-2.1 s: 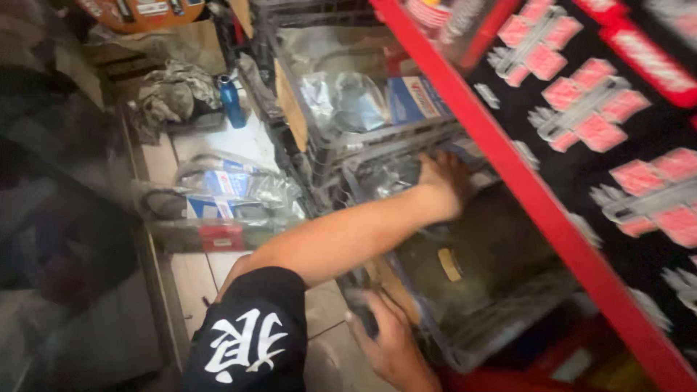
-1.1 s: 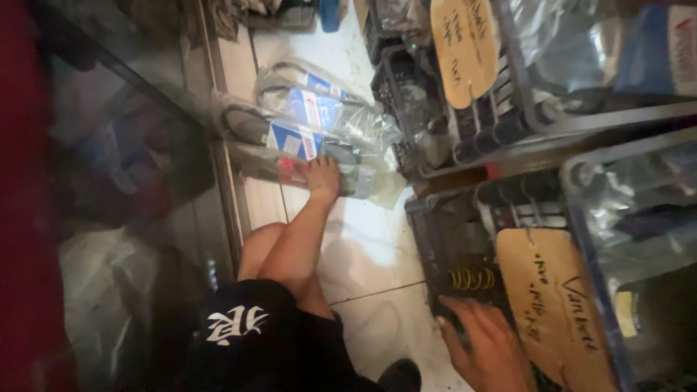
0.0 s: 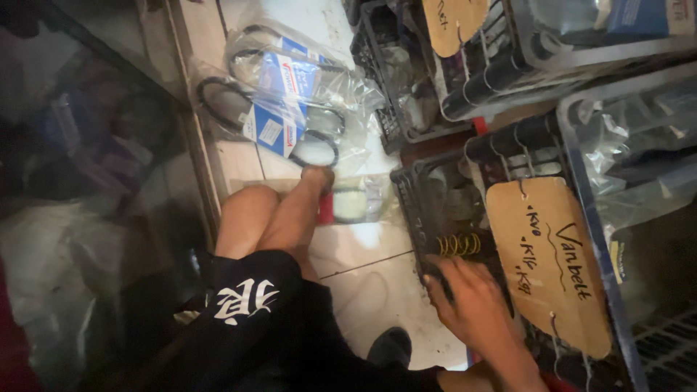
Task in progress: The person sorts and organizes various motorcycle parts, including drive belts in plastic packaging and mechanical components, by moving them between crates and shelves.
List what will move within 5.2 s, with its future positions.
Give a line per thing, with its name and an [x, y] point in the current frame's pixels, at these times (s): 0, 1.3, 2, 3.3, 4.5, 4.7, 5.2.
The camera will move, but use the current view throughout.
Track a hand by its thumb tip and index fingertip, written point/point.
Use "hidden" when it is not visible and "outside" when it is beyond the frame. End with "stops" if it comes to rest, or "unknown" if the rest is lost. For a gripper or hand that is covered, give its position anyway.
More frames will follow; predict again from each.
bagged drive belt with red label: [318, 205] [521, 288] stops
bagged drive belt with blue VPower label: [290, 79] [293, 83] [441, 200] outside outside outside outside
yellowish bagged part with yellow sticker: [656, 250] [656, 250] [656, 250] [656, 250] [656, 250] [656, 250] [628, 268]
left hand: [325, 188]/[328, 184] [308, 93]/[299, 77] [422, 83]/[404, 60] outside [689, 195]/[685, 183] [662, 206]/outside [688, 218]/outside
right hand: [429, 279]/[432, 257] [429, 290]/[432, 267] [447, 300]/[440, 256] outside outside outside outside

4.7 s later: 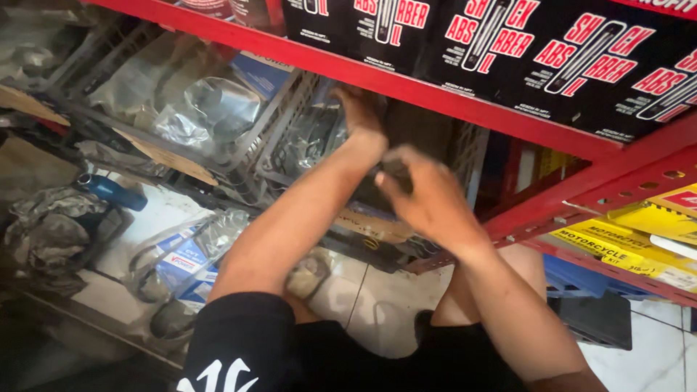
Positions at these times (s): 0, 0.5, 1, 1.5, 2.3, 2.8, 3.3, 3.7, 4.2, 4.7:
bagged drive belt with blue VPower label: [338, 122] [364, 149] stops
yellowish bagged part with yellow sticker: [408, 133] [414, 152] [411, 148] [407, 157] [415, 156] [409, 158] [411, 161] [417, 141] [420, 153] [431, 182]
left hand: [371, 121]/[367, 94] [381, 115]/[372, 83] [379, 124]/[367, 84] [386, 135]/[363, 82] [392, 132]/[343, 78] [382, 134]/[344, 81] [387, 140]/[346, 81] [379, 131]/[386, 95] [372, 127]/[378, 86] [387, 146]/[364, 80]
right hand: [381, 183]/[387, 164] [430, 76]/[462, 69] [428, 96]/[447, 81] [429, 88]/[445, 82] [429, 113]/[448, 90] [424, 88]/[437, 71] [419, 91]/[425, 83] [444, 65]/[455, 49] [474, 93]/[486, 82] [462, 102]/[474, 91]

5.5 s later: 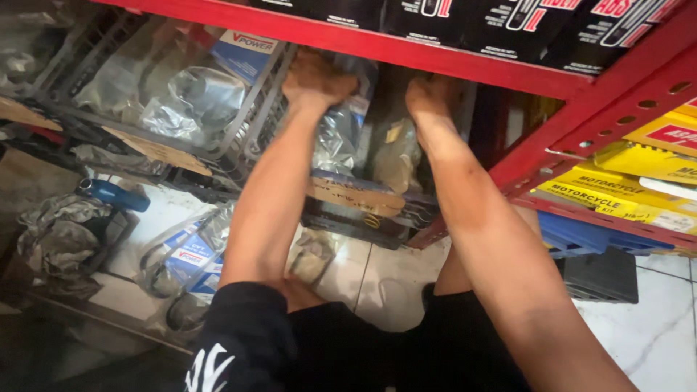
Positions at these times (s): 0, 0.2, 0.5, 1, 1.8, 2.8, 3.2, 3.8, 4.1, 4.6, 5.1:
bagged drive belt with red label: [305, 266] [305, 266] [305, 266] [305, 266] [305, 266] [305, 266] [305, 266] [282, 296] [283, 284] [268, 275] [185, 254]
yellowish bagged part with yellow sticker: [401, 136] [392, 129] [399, 134] [403, 128] [398, 127] [396, 135] [387, 105] stops
left hand: [347, 79]/[309, 50] [346, 73]/[313, 34] [374, 113]/[335, 50] [362, 104]/[336, 48] [365, 87]/[345, 47] [355, 114]/[349, 55] [306, 84]/[302, 75] [291, 273]/[271, 268] [285, 271]/[272, 273] [280, 280]/[255, 277] [243, 281]/[179, 246]
right hand: [417, 77]/[444, 36] [412, 77]/[437, 39] [408, 88]/[428, 51] [417, 66]/[431, 56] [359, 121]/[371, 111] [364, 114]/[380, 104] [320, 173]/[324, 151] [308, 214]/[286, 173] [304, 210]/[282, 175] [305, 215]/[291, 201] [298, 283]/[283, 250]

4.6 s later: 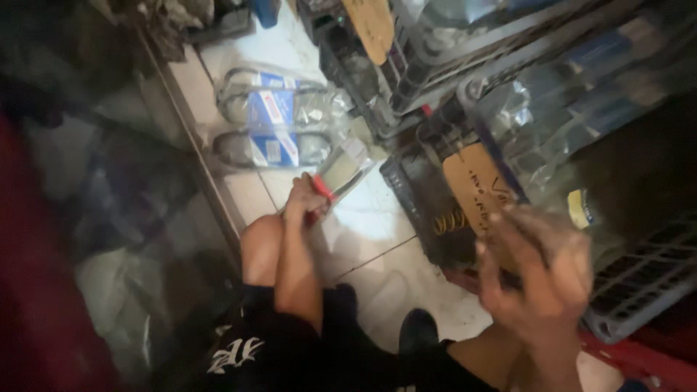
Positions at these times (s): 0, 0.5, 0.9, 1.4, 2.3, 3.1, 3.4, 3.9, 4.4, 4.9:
bagged drive belt with red label: [319, 192] [344, 152] [632, 264] [610, 233] [670, 221] [653, 199] stops
bagged drive belt with blue VPower label: [273, 149] [273, 149] [273, 149] [273, 149] [273, 149] [273, 149] [273, 149] [273, 167] [282, 178] [333, 190]
left hand: [326, 207]/[308, 183] [370, 234]/[342, 137] [655, 238]/[668, 180] [596, 227]/[620, 205] [598, 209]/[606, 191] [603, 152]/[633, 115] [382, 139]/[373, 123] [311, 163]/[306, 141] [316, 162]/[317, 161] [321, 159]/[319, 132]
right hand: [485, 237]/[496, 216] [410, 285]/[424, 241] [639, 289]/[676, 253] outside [618, 235]/[681, 208] [610, 221]/[646, 196] [425, 207]/[431, 180] [372, 229]/[368, 208] [372, 232]/[370, 214] [357, 241]/[366, 201]

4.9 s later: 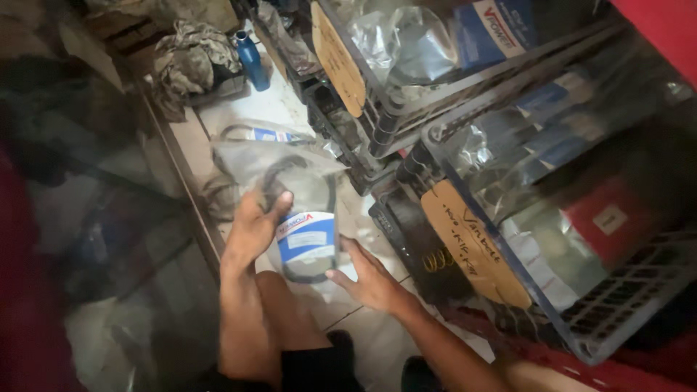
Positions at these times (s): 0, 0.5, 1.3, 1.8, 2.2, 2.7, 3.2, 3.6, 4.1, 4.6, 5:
bagged drive belt with blue VPower label: [305, 226] [402, 200] [519, 211] [509, 236] [490, 285] [476, 238] [503, 242] [476, 219] [577, 200] [516, 172] [546, 164]
left hand: [293, 200]/[291, 176] [372, 229]/[361, 181] [448, 192]/[448, 174] [402, 190]/[410, 188] [404, 303]/[442, 232] [444, 292]/[420, 191] [432, 239]/[430, 219] [421, 214]/[416, 200] [571, 171]/[563, 144] [522, 195]/[519, 178] [583, 190]/[575, 145]
right hand: [330, 273]/[337, 235] [417, 241]/[398, 220] [488, 263]/[520, 220] [480, 275]/[500, 238] [498, 250]/[505, 215] [501, 260]/[481, 228] [502, 260]/[499, 224] [475, 256]/[470, 229] [402, 271]/[405, 251] [411, 271]/[415, 244] [415, 278]/[417, 252]

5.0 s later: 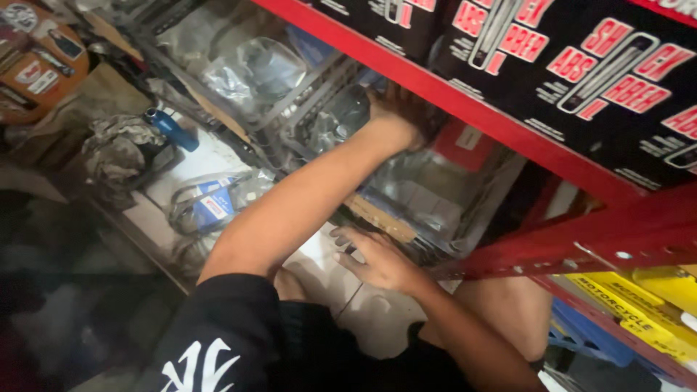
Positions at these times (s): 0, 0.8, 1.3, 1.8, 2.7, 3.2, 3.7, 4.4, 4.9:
bagged drive belt with red label: [460, 148] [434, 147] [444, 153] [450, 152] [448, 140] [429, 137] [379, 142] [216, 248] [276, 260]
bagged drive belt with blue VPower label: [387, 114] [398, 104] stops
yellowish bagged part with yellow sticker: hidden hidden hidden hidden hidden [438, 205] [359, 211] [267, 218] [326, 256]
left hand: [444, 118]/[426, 83] [398, 126]/[396, 88] [402, 125]/[391, 89] [393, 129]/[386, 90] [392, 133]/[385, 94] [391, 107]/[396, 78] [364, 121]/[359, 106] [249, 280]/[251, 262] [308, 264]/[309, 261]
right hand: [337, 259]/[333, 235] [434, 155]/[460, 142] [437, 134]/[461, 109] [450, 114]/[470, 88] [478, 77]/[507, 62] [553, 62]/[575, 59] [482, 90]/[459, 79] [397, 129]/[416, 106] [389, 150]/[396, 132]

